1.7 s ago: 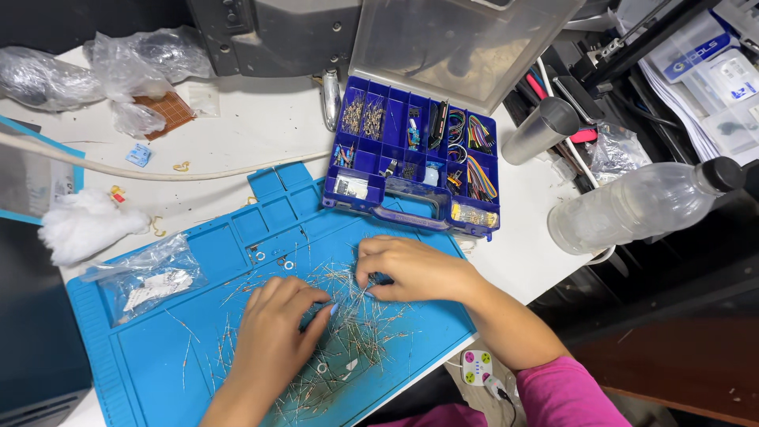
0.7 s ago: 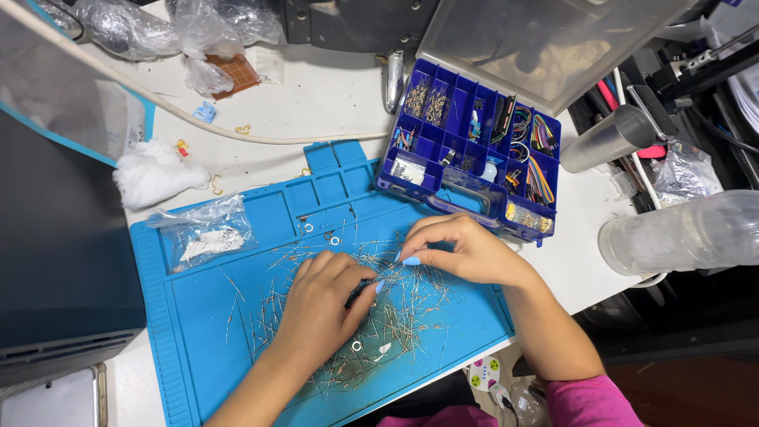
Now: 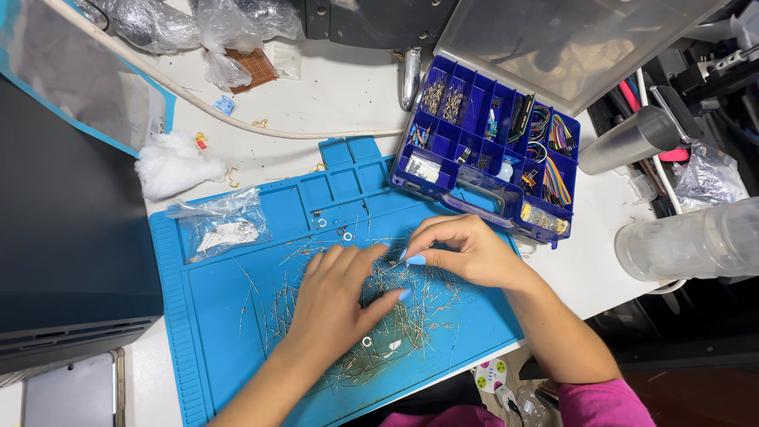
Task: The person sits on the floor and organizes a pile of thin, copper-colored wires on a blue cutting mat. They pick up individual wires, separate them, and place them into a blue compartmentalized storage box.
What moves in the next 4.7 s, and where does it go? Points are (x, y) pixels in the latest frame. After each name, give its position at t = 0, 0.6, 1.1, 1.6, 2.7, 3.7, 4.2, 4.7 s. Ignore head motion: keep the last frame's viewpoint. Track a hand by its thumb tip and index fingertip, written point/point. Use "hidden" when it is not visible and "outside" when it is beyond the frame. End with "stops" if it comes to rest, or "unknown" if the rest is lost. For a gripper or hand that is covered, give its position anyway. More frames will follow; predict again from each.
pile of thin copper-colored wires: (384, 313) (384, 313) (384, 313) (384, 313) (384, 313) (361, 303) (347, 310) (348, 307)
left hand: (404, 292)/(386, 249) (389, 278)/(398, 286) (390, 281)/(404, 288) (404, 291)/(411, 300) (347, 265)/(348, 262) (348, 300)/(345, 289) (314, 241)/(314, 240) (314, 246)/(318, 243)
right hand: (415, 258)/(405, 259) (412, 254)/(401, 249) (407, 261)/(395, 249) (409, 260)/(405, 258) (407, 262)/(400, 255) (359, 369)/(351, 351) (374, 328)/(366, 316) (363, 322)/(354, 309)

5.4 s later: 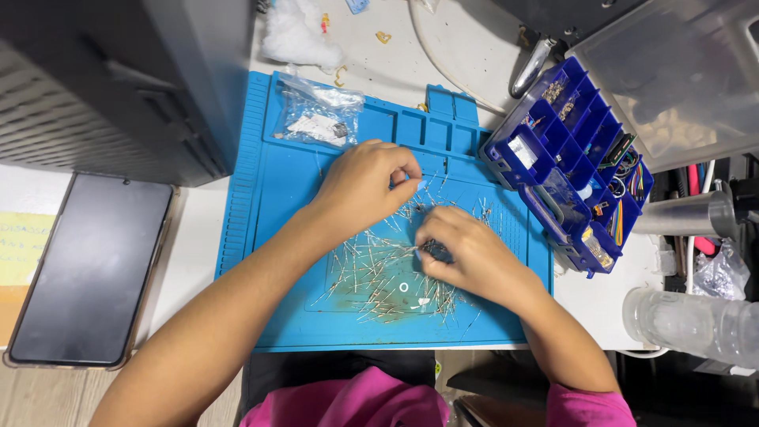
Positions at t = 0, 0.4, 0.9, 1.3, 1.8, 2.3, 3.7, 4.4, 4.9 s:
small bunch of thin wires: hidden (447, 219) (448, 219) (456, 214) (467, 211) (451, 215) (469, 243) (564, 100) hidden
left hand: (410, 183)/(414, 181) (432, 211)/(432, 211) (443, 225)/(447, 228) (442, 228)/(449, 233) (443, 228)/(450, 230) (446, 227)/(451, 231) (465, 259)/(462, 263) (441, 201)/(438, 212) (425, 179)/(424, 183)
right hand: (421, 254)/(419, 247) (455, 231)/(453, 225) (453, 219)/(455, 221) (466, 216)/(455, 204) (494, 195)/(483, 199) (456, 218)/(452, 216) (473, 238)/(471, 234) (576, 88)/(577, 87) (583, 94)/(574, 96)

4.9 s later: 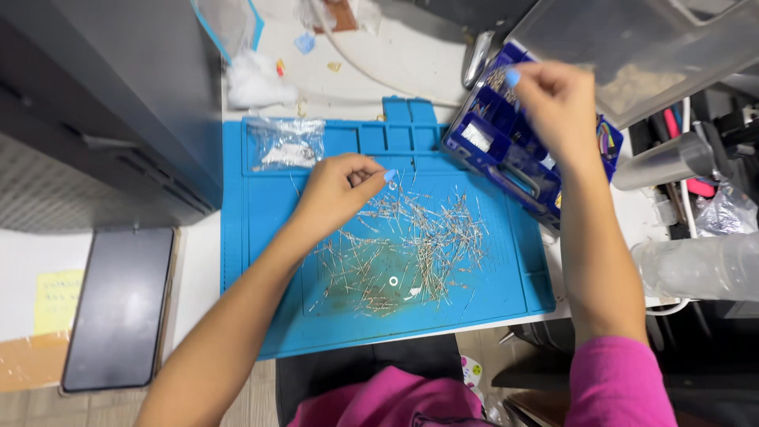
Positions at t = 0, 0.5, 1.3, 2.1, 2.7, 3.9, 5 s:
small bundle of thin wires: hidden hidden hidden (428, 235) (431, 216) (426, 226) (425, 225)
left hand: (385, 179)/(386, 183) (412, 253)/(412, 211) (402, 243)/(398, 228) (414, 233)/(409, 234) (410, 208)/(415, 216) (428, 218)/(431, 213) (423, 212)/(425, 204)
right hand: (512, 74)/(507, 78) (453, 246)/(443, 213) (446, 257)/(434, 226) (435, 256)/(430, 232) (453, 213)/(444, 214) (434, 228)/(439, 223) (436, 223)/(433, 218)

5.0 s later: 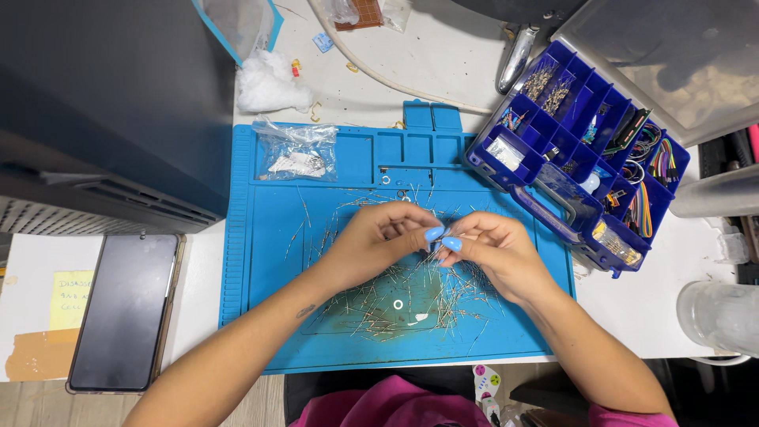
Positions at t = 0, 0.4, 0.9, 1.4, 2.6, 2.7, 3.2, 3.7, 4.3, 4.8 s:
small bundle of thin wires: (436, 247) (442, 244) (447, 243) (448, 249) (563, 95) (560, 94) hidden hidden hidden hidden
left hand: (433, 236)/(438, 226) (435, 254)/(436, 236) (437, 252)/(445, 253) (443, 264)/(451, 264) (422, 225)/(428, 233) (416, 222)/(424, 227) (407, 223)/(409, 226) (406, 225)/(407, 228) (406, 227)/(407, 231) (406, 233)/(406, 235)
right hand: (449, 245)/(447, 239) (451, 239)/(451, 233) (463, 231)/(459, 226) (457, 239)/(457, 229) (578, 88)/(586, 86) (579, 80)/(602, 62) (490, 71)/(483, 69) (491, 79)/(483, 79) (518, 40)/(517, 33) (589, 80)/(587, 77)

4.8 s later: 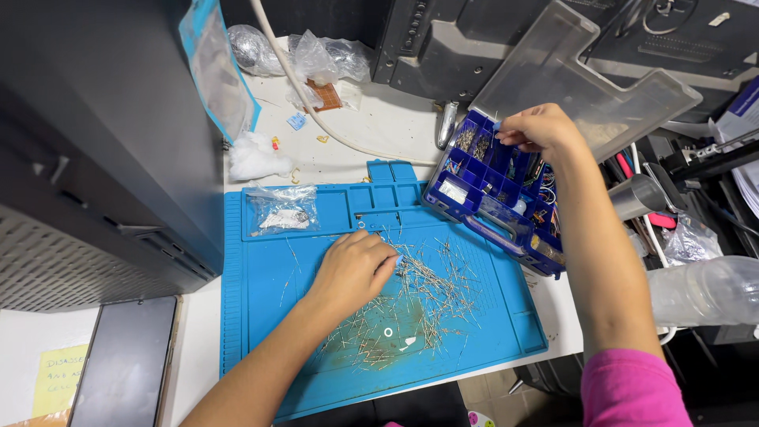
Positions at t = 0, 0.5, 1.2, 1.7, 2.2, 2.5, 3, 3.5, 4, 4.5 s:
pile of thin copper-colored wires: (406, 300) (406, 300) (408, 294) (410, 291) (411, 293) (405, 295) (403, 290) (411, 292) (402, 289) (394, 282)
left hand: (392, 257)/(391, 261) (390, 253)/(389, 257) (411, 295)/(416, 268) (416, 291)/(415, 279) (407, 302)/(417, 261) (404, 268)/(411, 247) (394, 341)/(385, 289) (402, 329)/(412, 286) (347, 275)/(346, 268) (306, 273)/(305, 257)
right hand: (503, 130)/(501, 128) (505, 131)/(506, 142) (431, 292)/(427, 279) (442, 267)/(437, 264) (438, 266)/(433, 258) (428, 327)/(418, 294) (446, 333)/(446, 288) (445, 312)/(444, 279) (412, 369)/(408, 338) (382, 354)/(374, 320)

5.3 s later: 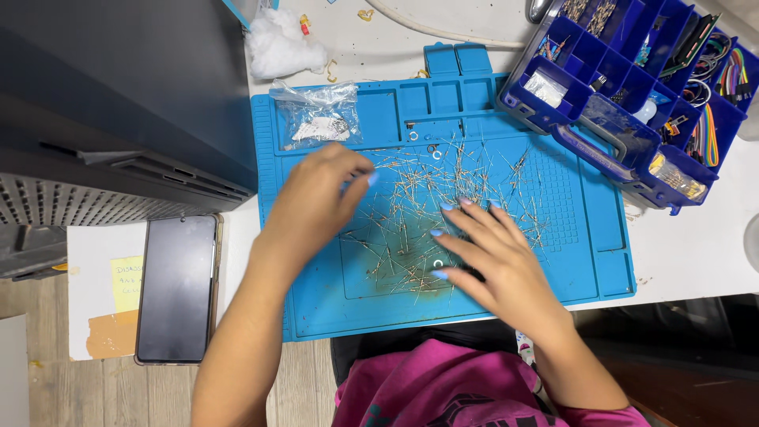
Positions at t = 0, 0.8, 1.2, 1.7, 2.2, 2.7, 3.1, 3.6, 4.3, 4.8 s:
pile of thin copper-colored wires: (436, 216) (441, 224) (443, 225) (450, 222) (466, 223) stops
small bunch of thin wires: hidden hidden hidden (416, 203) (437, 208) (445, 216) (448, 211) (457, 201) (451, 206) (453, 196)
left hand: (364, 179)/(374, 172) (392, 182)/(392, 163) (416, 226)/(428, 205) (409, 217)/(406, 207) (420, 224)/(423, 217) (435, 233)/(438, 226) (428, 233)/(434, 223) (438, 232)/(442, 207) (444, 219)/(448, 227) (437, 208)/(442, 214)
right hand: (440, 271)/(437, 239) (467, 208)/(465, 191) (464, 223)/(463, 213) (481, 200)/(484, 202) (463, 219)/(462, 209) (457, 208)/(449, 206) (471, 195)/(460, 196) (479, 188)/(470, 187) (466, 197)/(453, 197) (477, 187)/(466, 188)

